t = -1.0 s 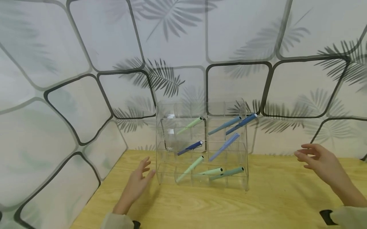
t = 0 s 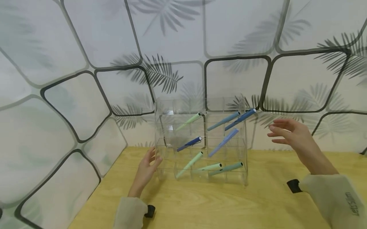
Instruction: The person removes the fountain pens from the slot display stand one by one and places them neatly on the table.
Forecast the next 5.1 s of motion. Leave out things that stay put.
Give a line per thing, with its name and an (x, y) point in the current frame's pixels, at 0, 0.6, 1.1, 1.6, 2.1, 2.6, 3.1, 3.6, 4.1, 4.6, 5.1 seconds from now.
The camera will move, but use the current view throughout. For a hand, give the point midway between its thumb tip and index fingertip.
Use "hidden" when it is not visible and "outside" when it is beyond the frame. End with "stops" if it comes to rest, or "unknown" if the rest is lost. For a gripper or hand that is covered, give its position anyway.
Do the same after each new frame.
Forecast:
royal blue fountain pen: (240, 120) (240, 120) (240, 120) (240, 120) (241, 120) (242, 120) (249, 114) (258, 109) (269, 112) (274, 120) (277, 132)
right hand: (269, 125) (259, 119) (255, 114) (250, 112) (245, 113) (246, 114) (254, 107) (267, 101) (279, 107) (287, 115) (289, 125)

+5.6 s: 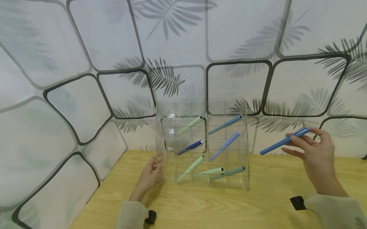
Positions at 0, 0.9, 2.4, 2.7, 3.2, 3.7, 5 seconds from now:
royal blue fountain pen: (284, 141) (285, 148) (276, 177) (276, 180) (275, 183) stops
right hand: (301, 130) (292, 131) (272, 160) (271, 163) (270, 167) unknown

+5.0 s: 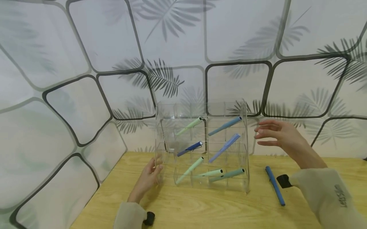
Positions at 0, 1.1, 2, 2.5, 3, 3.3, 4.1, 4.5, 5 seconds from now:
steel blue fountain pen: (225, 126) (225, 126) (225, 125) (229, 121) (238, 116) (243, 114) (253, 122) (257, 126) (263, 133)
right hand: (257, 127) (239, 120) (234, 120) (241, 117) (251, 113) (259, 110) (267, 115) (273, 118) (276, 124)

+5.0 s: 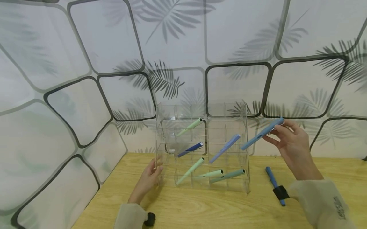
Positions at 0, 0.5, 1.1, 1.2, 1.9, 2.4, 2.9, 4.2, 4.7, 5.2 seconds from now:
steel blue fountain pen: (263, 134) (268, 141) (272, 149) (273, 150) (281, 157) (285, 163) (289, 171) (284, 195) hidden hidden
right hand: (276, 124) (279, 131) (282, 136) (282, 137) (290, 144) (291, 146) (289, 153) (282, 172) unknown

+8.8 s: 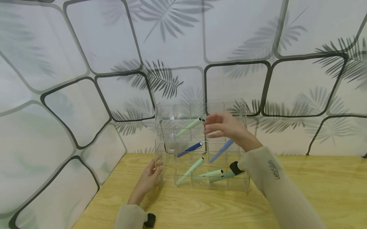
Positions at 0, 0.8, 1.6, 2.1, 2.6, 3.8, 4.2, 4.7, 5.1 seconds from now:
pale green fountain pen: (189, 127) (189, 127) (191, 125) (198, 124) (205, 123) (220, 124) (226, 126) (229, 134) (232, 139)
right hand: (206, 123) (197, 121) (199, 120) (208, 119) (215, 119) (230, 122) (236, 124) (241, 132) (245, 137)

